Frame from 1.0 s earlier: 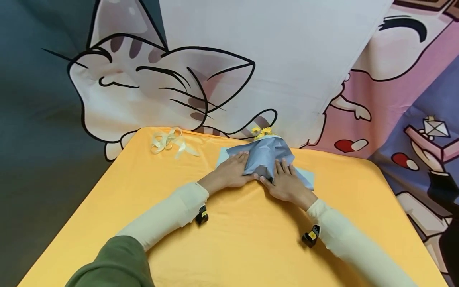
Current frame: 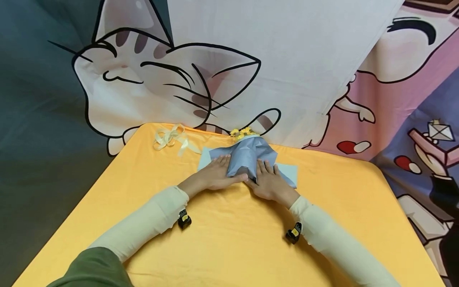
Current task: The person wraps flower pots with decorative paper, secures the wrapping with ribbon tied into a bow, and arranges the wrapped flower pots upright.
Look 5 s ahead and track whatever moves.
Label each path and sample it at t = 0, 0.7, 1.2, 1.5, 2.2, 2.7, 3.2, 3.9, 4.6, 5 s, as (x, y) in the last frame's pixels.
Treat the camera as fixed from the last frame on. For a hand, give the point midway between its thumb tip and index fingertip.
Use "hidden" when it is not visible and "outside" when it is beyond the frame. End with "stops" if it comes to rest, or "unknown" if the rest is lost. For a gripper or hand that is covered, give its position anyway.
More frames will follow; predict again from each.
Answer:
right hand: (251, 169) (255, 174) (249, 135) (247, 134) (250, 126) (264, 132) (261, 167) (258, 144) (263, 137) (253, 155)

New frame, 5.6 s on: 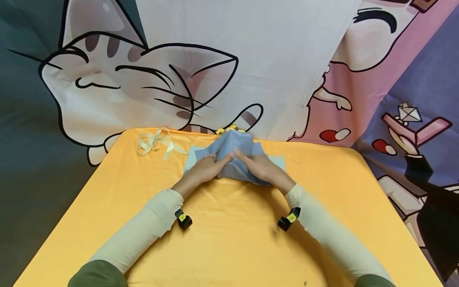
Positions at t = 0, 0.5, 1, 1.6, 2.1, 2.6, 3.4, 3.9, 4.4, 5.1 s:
left hand: (222, 154) (226, 156) (226, 157) (190, 163) (190, 164) (186, 171) (201, 150) (202, 153) (210, 151) (207, 147)
right hand: (239, 152) (227, 149) (223, 150) (226, 151) (224, 154) (223, 155) stops

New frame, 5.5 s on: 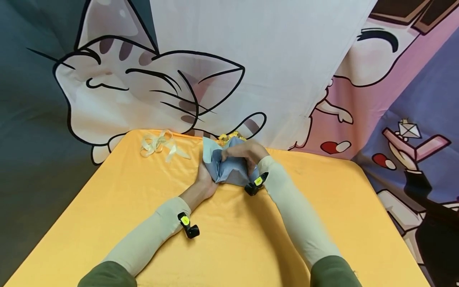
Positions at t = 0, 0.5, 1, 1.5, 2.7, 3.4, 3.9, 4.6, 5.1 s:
blue wrapping paper: (232, 165) (233, 165) (235, 165) (237, 165) (248, 164) (250, 165) (251, 164) (246, 162) (241, 161)
left hand: (212, 151) (215, 148) (218, 146) (221, 146) (236, 150) (247, 162) (250, 163) (249, 158) (238, 151)
right hand: (229, 158) (233, 161) (232, 160) (235, 165) (256, 158) (272, 171) (266, 160) (257, 150) (252, 149)

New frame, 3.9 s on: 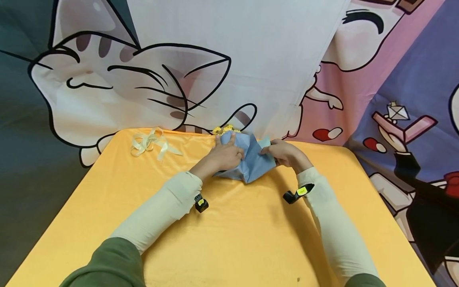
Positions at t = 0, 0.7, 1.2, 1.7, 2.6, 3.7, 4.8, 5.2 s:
blue wrapping paper: (243, 157) (238, 155) (233, 155) (232, 155) stops
left hand: (242, 156) (241, 152) (230, 145) (229, 150) (226, 147) (234, 146) (220, 162) (218, 159)
right hand: (259, 152) (249, 143) (243, 142) (243, 154) (235, 160) (234, 155) stops

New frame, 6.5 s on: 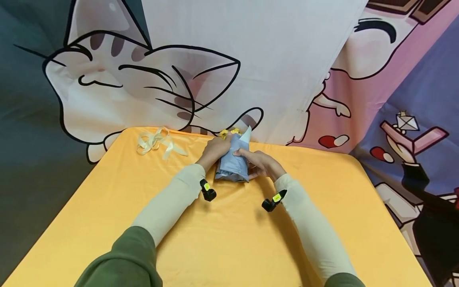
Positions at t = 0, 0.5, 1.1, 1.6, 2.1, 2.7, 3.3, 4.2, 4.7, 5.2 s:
pot of yellow flowers: (230, 134) (230, 134) (230, 135) (233, 128) (239, 122) (238, 133) (235, 134) (236, 121) (230, 133) (229, 139)
blue wrapping paper: (234, 159) (233, 159) (233, 158) (236, 155) (237, 145) (235, 153) (234, 155) (236, 146) (236, 157) (233, 164)
left hand: (227, 138) (227, 146) (230, 156) (231, 157) (231, 144) (228, 150) (227, 154) (231, 145) (231, 159) (228, 165)
right hand: (237, 159) (236, 158) (237, 159) (239, 155) (239, 145) (237, 154) (235, 155) (239, 147) (238, 158) (233, 169)

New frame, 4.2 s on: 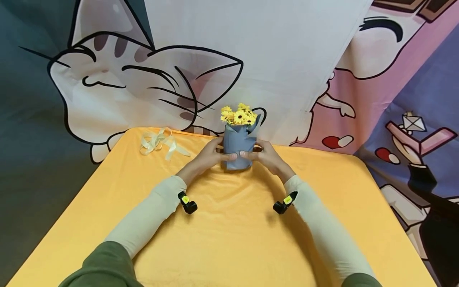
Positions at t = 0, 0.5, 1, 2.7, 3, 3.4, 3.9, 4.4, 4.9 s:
pot of yellow flowers: (239, 121) (233, 134) (232, 139) (231, 142) (231, 141) (230, 142) (229, 141) hidden hidden
blue wrapping paper: (239, 147) (239, 158) (236, 165) (236, 166) (235, 166) (235, 166) (234, 166) (235, 166) (237, 169)
cream ribbon: (158, 142) (158, 142) (158, 142) (164, 139) (166, 139) (156, 142) (163, 141) (174, 146) (174, 147)
left hand: (233, 145) (234, 160) (231, 166) (156, 150) (160, 137) (187, 150) (212, 122) (251, 121) (268, 134)
right hand: (242, 147) (241, 159) (236, 170) (233, 174) stops

